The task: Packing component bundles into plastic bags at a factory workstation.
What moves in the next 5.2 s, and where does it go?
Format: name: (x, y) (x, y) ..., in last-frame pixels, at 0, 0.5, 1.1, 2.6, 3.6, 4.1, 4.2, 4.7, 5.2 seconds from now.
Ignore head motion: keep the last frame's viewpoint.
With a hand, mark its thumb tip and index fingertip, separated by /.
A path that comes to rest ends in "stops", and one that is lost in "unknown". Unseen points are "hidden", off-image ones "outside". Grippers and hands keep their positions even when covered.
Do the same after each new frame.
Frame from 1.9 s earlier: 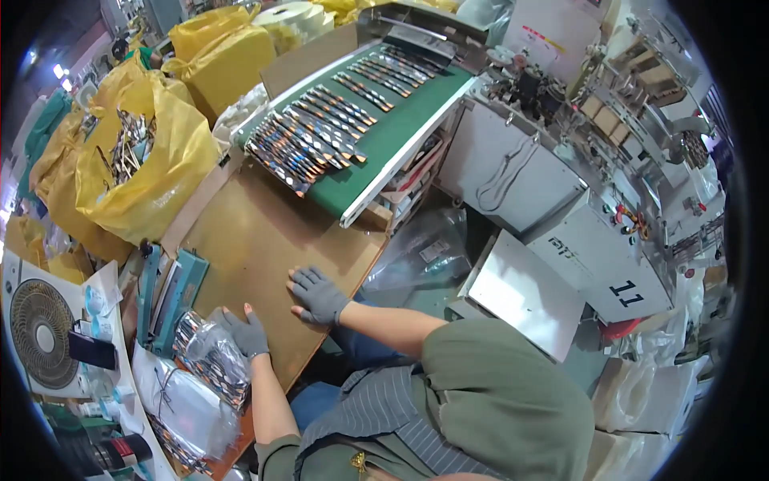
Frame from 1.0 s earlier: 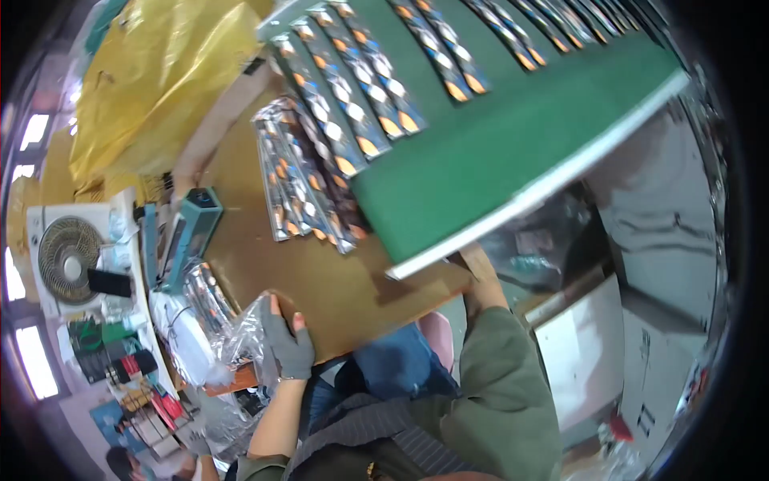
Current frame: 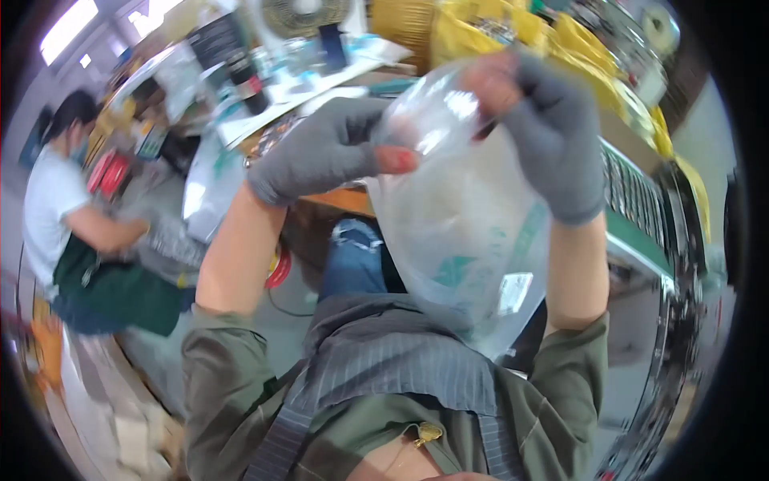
large clear plastic sack with green print and white label: (463, 216) (227, 219) (171, 248) (219, 184) stops
large clear plastic sack with green print: hidden hidden hidden (307, 275) (308, 244) (193, 252) (197, 281) (292, 274) hidden
small clear plastic bag: (427, 114) hidden hidden (298, 318) (238, 292) (262, 282) (265, 280) (280, 274) (410, 131)
bundle of patterned wrapped strips: (506, 155) (506, 155) (506, 155) (506, 155) (506, 155) (506, 155) (506, 155) (506, 155) (491, 169)
left hand: (412, 165)/(423, 138) (60, 223)/(57, 224) (40, 182)/(34, 187) (303, 256)/(315, 265) (273, 268)/(268, 261) (118, 262)/(119, 243) (156, 268)/(159, 259) (311, 248)/(309, 249) (445, 145)/(431, 129)
right hand: (487, 81)/(472, 88) (127, 75)/(133, 87) (265, 295)/(231, 253) (312, 265)/(324, 268) (371, 246)/(382, 242) (267, 234)/(262, 231) (271, 285)/(265, 282) (405, 143)/(423, 127) (518, 139)/(528, 160)

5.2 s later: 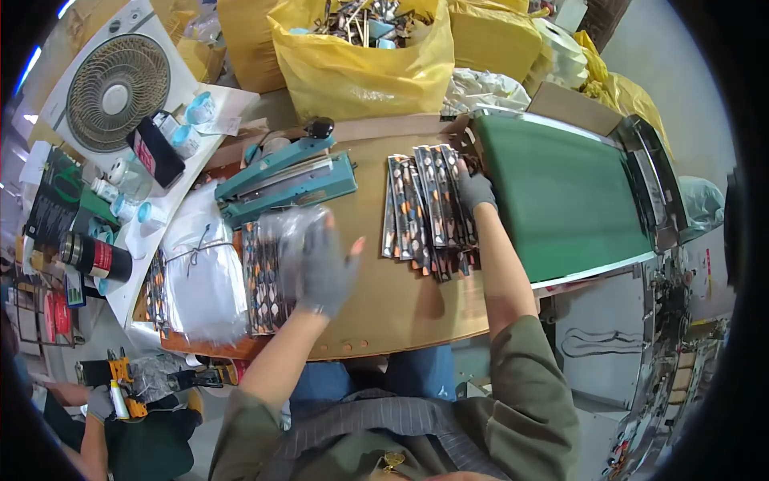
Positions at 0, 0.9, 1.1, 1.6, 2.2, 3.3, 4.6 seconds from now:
small clear plastic bag: (300, 240) hidden hidden (313, 342) (400, 310) (320, 287) (301, 279)
clear packet of patterned strips: (267, 279) (267, 279) (267, 279) (267, 279) (267, 279) (267, 279) (301, 301)
bundle of patterned wrapped strips: (429, 207) (362, 327) (368, 397) (359, 437) (396, 340) (314, 296) (298, 282)
left hand: (357, 241)/(329, 220) (378, 338)/(381, 286) (349, 366)/(363, 330) (334, 400)/(330, 396) (327, 286)/(320, 282) (327, 284)/(322, 263) (273, 264)/(272, 265)
right hand: (459, 161)/(477, 177) (348, 325)/(373, 250) (355, 358)/(332, 324) (364, 361)/(326, 322) (445, 287)/(442, 282) (323, 206)/(341, 201) (310, 261)/(323, 249)

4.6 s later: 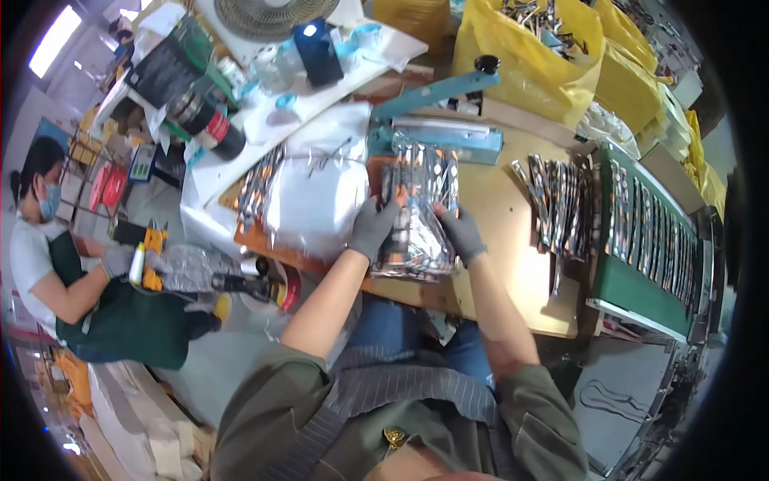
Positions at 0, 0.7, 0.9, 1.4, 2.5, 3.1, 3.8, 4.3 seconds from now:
large clear plastic sack with green print: hidden (318, 336) (307, 334) (246, 385) (294, 376) (272, 328) stops
small clear plastic bag: (417, 222) (455, 328) (435, 313) (327, 399) (303, 364) (269, 325) hidden hidden
clear packet of patterned strips: (415, 240) (451, 347) (433, 333) (338, 402) (308, 367) (274, 328) hidden hidden
bundle of patterned wrapped strips: (417, 222) (455, 328) (435, 313) (327, 399) (303, 364) (269, 325) hidden hidden
bundle of patterned wrapped strips: (559, 207) (559, 207) (559, 207) (559, 207) (559, 207) (559, 207) (551, 193) (546, 205)
left hand: (402, 197)/(390, 200) (357, 334)/(357, 344) (285, 352)/(289, 357) (294, 379)/(283, 363) (227, 371)/(239, 372) (231, 328)/(238, 338) (260, 280)/(253, 266) (547, 186)/(516, 176)
right hand: (436, 208)/(444, 204) (479, 351)/(460, 339) (461, 339)/(444, 331) (288, 372)/(286, 363) (327, 379)/(306, 349) (317, 333)/(312, 328) (527, 184)/(555, 166) (562, 180)/(589, 188)

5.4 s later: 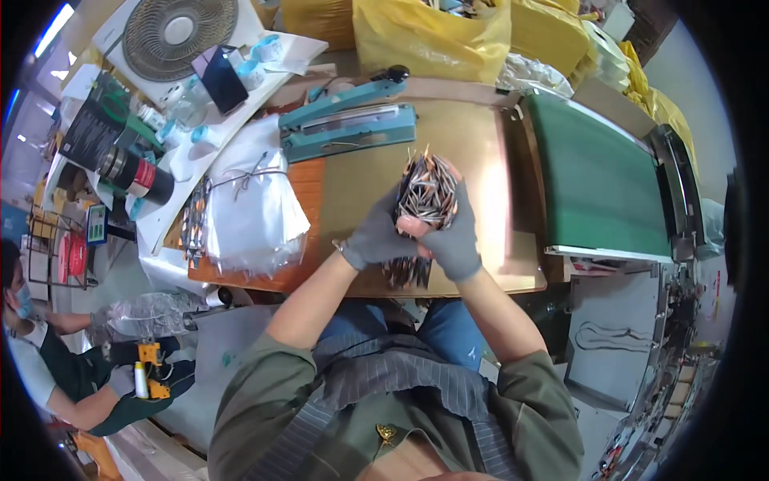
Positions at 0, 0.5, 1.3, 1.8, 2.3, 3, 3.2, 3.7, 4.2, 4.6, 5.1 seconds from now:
bundle of patterned wrapped strips: (421, 214) (377, 325) (391, 352) (399, 351) (453, 222) (361, 250) (376, 225) (362, 182) (359, 186) (336, 202) (361, 205)
small clear plastic bag: hidden (255, 234) (342, 256) (398, 343) (453, 225) (361, 245) (376, 221) (362, 181) (359, 186) (335, 202) (361, 205)
beige plastic crate: hidden hidden hidden (595, 298) hidden hidden hidden hidden hidden hidden (568, 260)
left hand: (427, 261)/(425, 194) (292, 246)/(282, 232) (317, 226)/(322, 239) (385, 382)/(369, 382) (395, 183)/(383, 194) (369, 197)/(364, 155) (388, 201)/(386, 189) (358, 154)/(356, 155) (351, 177)/(354, 178) (325, 183)/(316, 174) (454, 276)/(457, 243)
right hand: (406, 233)/(437, 161) (366, 272)/(362, 270) (392, 288)/(374, 263) (410, 359)/(396, 349) (516, 191)/(517, 187) (403, 161)/(416, 175) (406, 105)/(422, 105) (405, 92)/(413, 90) (400, 96)/(412, 97) (548, 315)/(539, 313) (560, 266)/(554, 264)

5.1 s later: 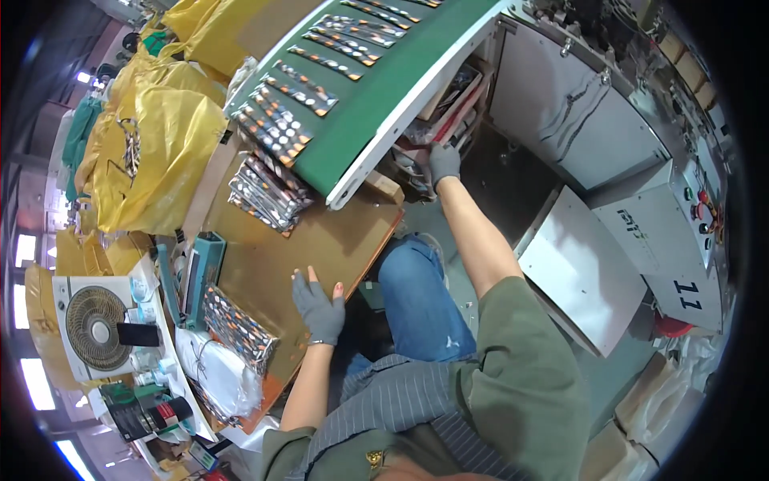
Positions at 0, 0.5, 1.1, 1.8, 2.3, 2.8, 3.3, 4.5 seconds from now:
beige plastic crate: (442, 126) (510, 149) (494, 147) stops
dark leather seat pad: hidden (472, 126) hidden hidden hidden (511, 134) (505, 142) (505, 142)
left hand: (339, 286)/(309, 269) (343, 281)/(315, 263) (341, 256)/(315, 237) (336, 270)/(310, 261) (341, 250)/(317, 229) (346, 240)/(320, 219) (337, 246)/(313, 223) (348, 254)/(322, 242)
right hand: (436, 144)/(433, 148) (560, 154)/(562, 155) (430, 221)/(439, 217) (434, 215)/(445, 208) (451, 238)/(457, 216) (553, 147)/(557, 132) (399, 199)/(398, 191) (412, 182)/(418, 178)

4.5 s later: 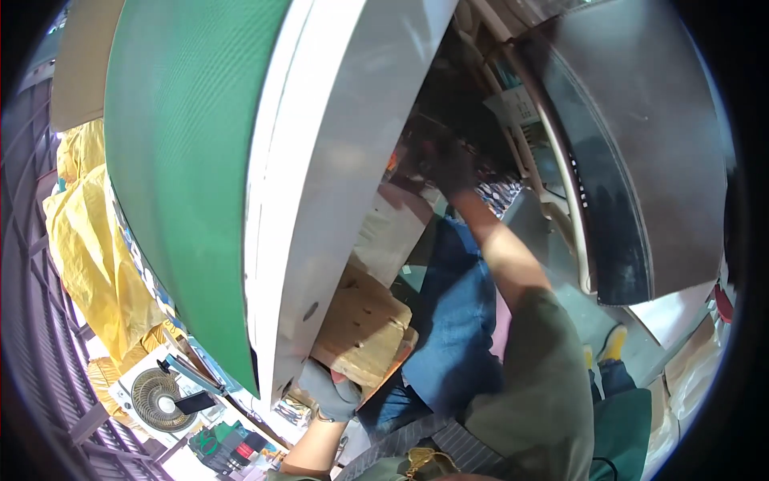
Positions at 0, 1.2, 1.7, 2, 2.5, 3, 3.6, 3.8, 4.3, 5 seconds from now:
stack of clear packets of patterned strips: (493, 192) (493, 192) (470, 176) (477, 196) (509, 405) (263, 403) (257, 388) stops
bundle of patterned wrapped strips: (220, 288) (220, 288) (220, 288) (220, 288) (220, 288) (220, 288) (241, 278) (228, 326) (290, 462) (343, 461)
left hand: (352, 360)/(317, 333) (353, 366)/(318, 338) (352, 357)/(324, 330) (353, 355)/(322, 329) (408, 388)/(348, 349) (289, 392)/(269, 380) (215, 302)/(236, 280) (210, 347)/(220, 317) (298, 466)/(275, 434) (258, 420)/(268, 414)
right hand: (442, 143)/(450, 131) (403, 145)/(410, 132) (469, 182)/(489, 149) (469, 178)/(480, 154) (536, 394)/(562, 365) (267, 367)/(264, 330) (211, 269)/(226, 224) (201, 318)/(208, 294) (252, 471)/(210, 436) (283, 443)/(277, 416)

